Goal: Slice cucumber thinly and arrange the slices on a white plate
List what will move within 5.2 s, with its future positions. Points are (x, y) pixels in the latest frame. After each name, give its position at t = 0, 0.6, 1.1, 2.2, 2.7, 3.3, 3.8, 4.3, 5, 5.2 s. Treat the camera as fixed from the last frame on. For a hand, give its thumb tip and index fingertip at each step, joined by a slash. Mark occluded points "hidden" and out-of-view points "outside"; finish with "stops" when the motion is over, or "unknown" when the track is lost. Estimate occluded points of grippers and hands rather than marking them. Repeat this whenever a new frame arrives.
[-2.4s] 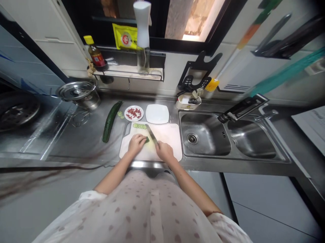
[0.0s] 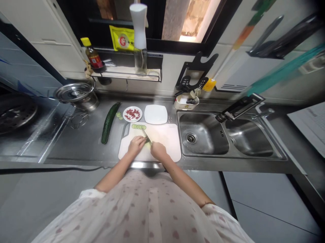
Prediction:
right hand: (154, 146)/(152, 146) (155, 148)/(154, 149) (152, 145)/(151, 145) (155, 150)/(154, 151) (152, 146)/(151, 146) (154, 147)/(152, 147) (154, 148)/(153, 148) (152, 146)/(151, 147) (156, 152)/(154, 152) (154, 149)/(152, 149)

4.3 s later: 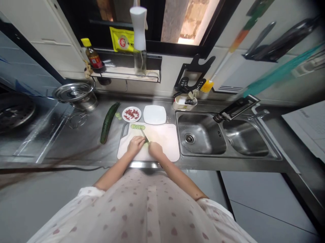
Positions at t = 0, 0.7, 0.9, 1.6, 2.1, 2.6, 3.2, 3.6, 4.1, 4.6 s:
kitchen knife with black handle: (148, 142) (151, 147) (149, 144) (153, 152) (155, 155) (161, 150) (165, 151) (166, 150) stops
thin cucumber slice: hidden hidden hidden hidden hidden (157, 146) (156, 143) (153, 139) (145, 129) (145, 128)
left hand: (144, 140)/(146, 139) (144, 140)/(146, 138) (144, 141)/(146, 139) (144, 141)/(146, 139) (144, 140)/(146, 139) (142, 139)/(143, 137) (156, 144)/(155, 142) (151, 137)/(152, 137) (143, 128)/(143, 128) (144, 129)/(144, 128)
right hand: (151, 146)/(150, 147) (155, 152)/(153, 152) (153, 149)/(151, 149) (158, 158)/(156, 157) (159, 162)/(158, 162) (167, 155)/(165, 152) (166, 153)/(165, 146) (169, 153)/(168, 147) stops

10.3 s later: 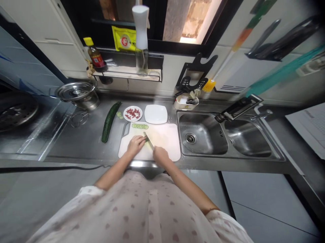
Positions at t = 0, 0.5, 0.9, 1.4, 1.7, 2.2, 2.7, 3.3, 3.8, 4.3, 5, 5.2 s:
kitchen knife with black handle: (152, 146) (152, 147) (151, 144) (152, 146) (151, 145) (151, 146) (152, 147) (150, 143) (154, 151) (150, 144) (154, 152) (155, 154)
right hand: (156, 151)/(155, 151) (156, 152)/(155, 152) (154, 148)/(152, 148) (156, 152)/(154, 152) (155, 150)/(153, 150) (155, 151)/(153, 150) (156, 152)/(154, 152) (153, 148)/(151, 148) (158, 156)/(156, 156) (154, 149)/(151, 148) (158, 158)/(156, 157) (159, 160)/(157, 159)

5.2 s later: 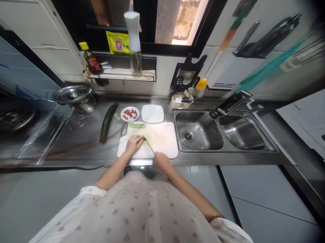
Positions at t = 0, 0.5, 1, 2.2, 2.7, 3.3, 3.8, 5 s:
kitchen knife with black handle: (153, 152) (155, 154) (163, 146) (164, 144) (164, 144) (165, 145) (166, 145) (154, 141)
thin cucumber slice: hidden hidden (152, 139) (146, 126) stops
left hand: (142, 140)/(144, 137) (142, 139)/(144, 137) (144, 135)/(145, 132) (146, 126)/(145, 127) (144, 127)/(144, 127) (144, 127)/(144, 125) (144, 127)/(144, 125) (142, 137)/(143, 137)
right hand: (158, 158)/(156, 157) (159, 161)/(158, 160) (167, 148)/(166, 147) (168, 146)/(166, 144) (168, 147)/(166, 144) (169, 148)/(168, 145) (170, 148)/(169, 145) (156, 144)/(156, 146)

